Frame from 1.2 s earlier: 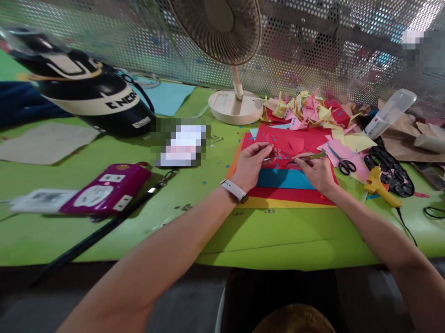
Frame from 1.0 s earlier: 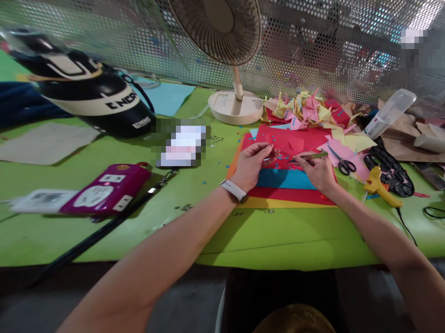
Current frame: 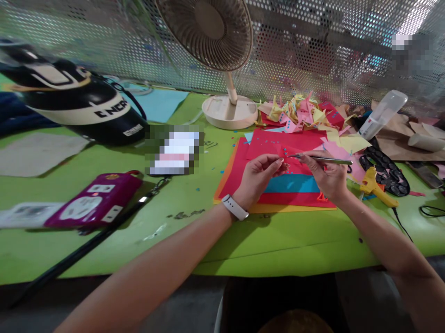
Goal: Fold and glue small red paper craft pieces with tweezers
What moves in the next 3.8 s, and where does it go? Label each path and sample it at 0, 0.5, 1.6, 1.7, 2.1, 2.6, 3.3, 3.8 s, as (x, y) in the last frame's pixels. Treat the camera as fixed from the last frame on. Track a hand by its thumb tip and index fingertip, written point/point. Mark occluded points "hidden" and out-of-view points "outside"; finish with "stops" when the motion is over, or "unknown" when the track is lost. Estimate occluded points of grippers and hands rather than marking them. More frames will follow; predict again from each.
red paper piece with blue dots: (280, 161) (280, 161) (280, 161) (281, 161) (280, 161) (280, 161) (279, 157) (272, 153)
metal tweezers: (320, 159) (320, 159) (320, 158) (320, 158) (320, 158) (320, 158) (326, 155) (330, 153)
left hand: (286, 161)/(283, 161) (287, 161)/(284, 161) (287, 163)/(285, 162) (287, 163)/(285, 162) (287, 163)/(285, 161) (286, 163)/(284, 161) (285, 162)/(283, 160) (276, 155)/(272, 154)
right hand: (305, 157)/(299, 158) (304, 158)/(299, 158) (303, 157)/(299, 159) (303, 156)/(299, 158) (304, 157)/(301, 157) (304, 157)/(301, 158) (308, 153)/(306, 152) (310, 148)/(310, 138)

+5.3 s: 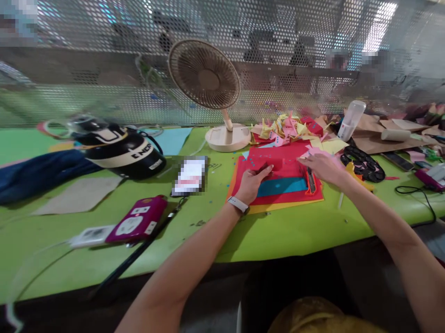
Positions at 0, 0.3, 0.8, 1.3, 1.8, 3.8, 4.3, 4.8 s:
yellow hot glue gun: (353, 172) (351, 174) (353, 167) (300, 156) (296, 168) stops
right hand: (313, 166)/(299, 160) (353, 174)/(355, 176) (355, 174)/(359, 168) (294, 166)/(301, 169) (290, 179)/(298, 180) stops

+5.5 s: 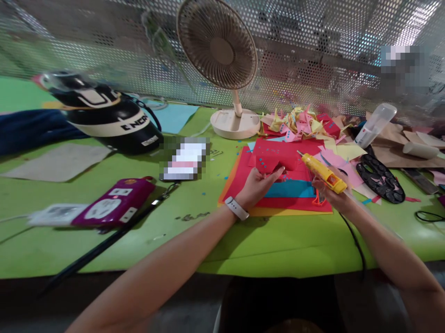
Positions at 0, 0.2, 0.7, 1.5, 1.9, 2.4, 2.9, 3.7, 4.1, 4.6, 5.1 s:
red paper piece with blue dots: (272, 164) (271, 162) (264, 161) (250, 152) (253, 156) stops
metal tweezers: hidden (318, 182) (318, 182) (318, 182) (318, 182) (310, 160) (315, 156) (297, 161) (300, 158) stops
yellow hot glue gun: (324, 173) (332, 165) (364, 182) (369, 187) stops
left hand: (287, 170)/(285, 169) (284, 167)/(283, 165) (280, 163)/(277, 166) (266, 153)/(264, 154) (269, 156)/(268, 157) stops
right hand: (313, 180)/(319, 180) (324, 176)/(332, 172) (365, 191)/(369, 184) (309, 180)/(309, 171) (315, 173)/(309, 176) (304, 157)/(308, 160) (303, 158)/(305, 165) (285, 162)/(283, 165) (289, 155)/(289, 160) stops

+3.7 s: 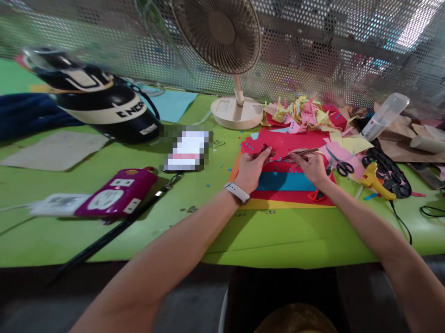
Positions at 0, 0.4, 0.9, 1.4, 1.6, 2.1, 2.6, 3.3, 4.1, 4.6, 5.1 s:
red paper piece with blue dots: (257, 146) (257, 146) (257, 147) (257, 147) (258, 147) (258, 146) (258, 147) (267, 148) (276, 154) stops
metal tweezers: (303, 154) (306, 151) (307, 151) (306, 150) (307, 150) (306, 149) (306, 150) (315, 139) (317, 139) stops
left hand: (274, 147)/(273, 149) (275, 148)/(274, 148) (275, 149)/(272, 149) (275, 149)/(272, 149) (275, 149)/(272, 149) (275, 149)/(272, 148) (276, 149)/(273, 148) (280, 152)/(278, 150) (289, 160)/(287, 159) stops
right hand: (290, 153)/(288, 157) (294, 147)/(294, 152) (296, 148)/(294, 154) (295, 145)/(295, 153) (295, 146)/(295, 152) (295, 147)/(294, 153) (295, 147)/(292, 152) (310, 132)/(308, 141) (309, 129)/(306, 139) stops

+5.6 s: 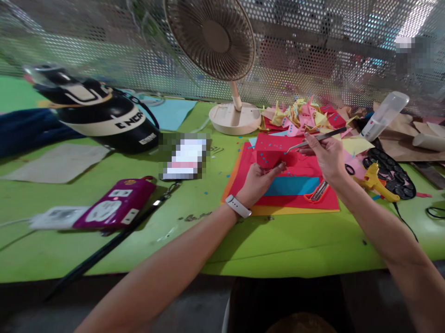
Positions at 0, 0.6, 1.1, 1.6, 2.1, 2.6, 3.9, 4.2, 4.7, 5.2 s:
red paper piece with blue dots: (274, 158) (274, 158) (275, 159) (275, 159) (275, 159) (280, 163) (282, 167) stops
metal tweezers: (316, 140) (317, 139) (316, 139) (316, 139) (316, 140) (313, 141) (302, 152) (302, 151) (302, 151) (299, 154)
left hand: (287, 165)/(285, 163) (286, 165)/(284, 164) (287, 165)/(285, 164) (287, 165)/(284, 164) (287, 166)/(284, 163) (290, 171)/(289, 170) (292, 176)/(292, 176) stops
right hand: (304, 132)/(304, 142) (306, 131)/(305, 141) (305, 132)/(304, 141) (304, 133)/(304, 142) (305, 133)/(302, 142) (296, 141)/(291, 138) (296, 167)/(295, 167) stops

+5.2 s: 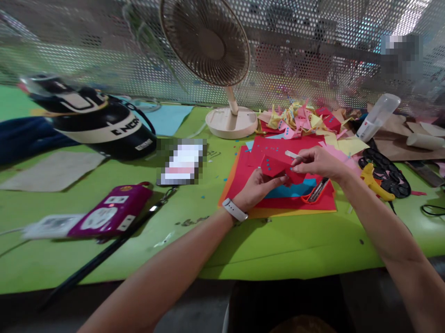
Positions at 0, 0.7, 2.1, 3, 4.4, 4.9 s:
red paper piece with blue dots: (279, 167) (279, 167) (273, 160) stops
metal tweezers: (294, 156) (295, 156) (325, 143) (318, 174) hidden hidden
yellow hot glue gun: (374, 183) (374, 183) (374, 183) (369, 179) (314, 172) (314, 175)
left hand: (289, 178)/(289, 179) (289, 179)/(289, 179) (284, 168)/(282, 167) stops
right hand: (293, 170)/(293, 172) (293, 170)/(294, 172) (311, 143)/(311, 148) (364, 184)/(364, 171) (306, 180)/(306, 177) (302, 184)/(309, 195)

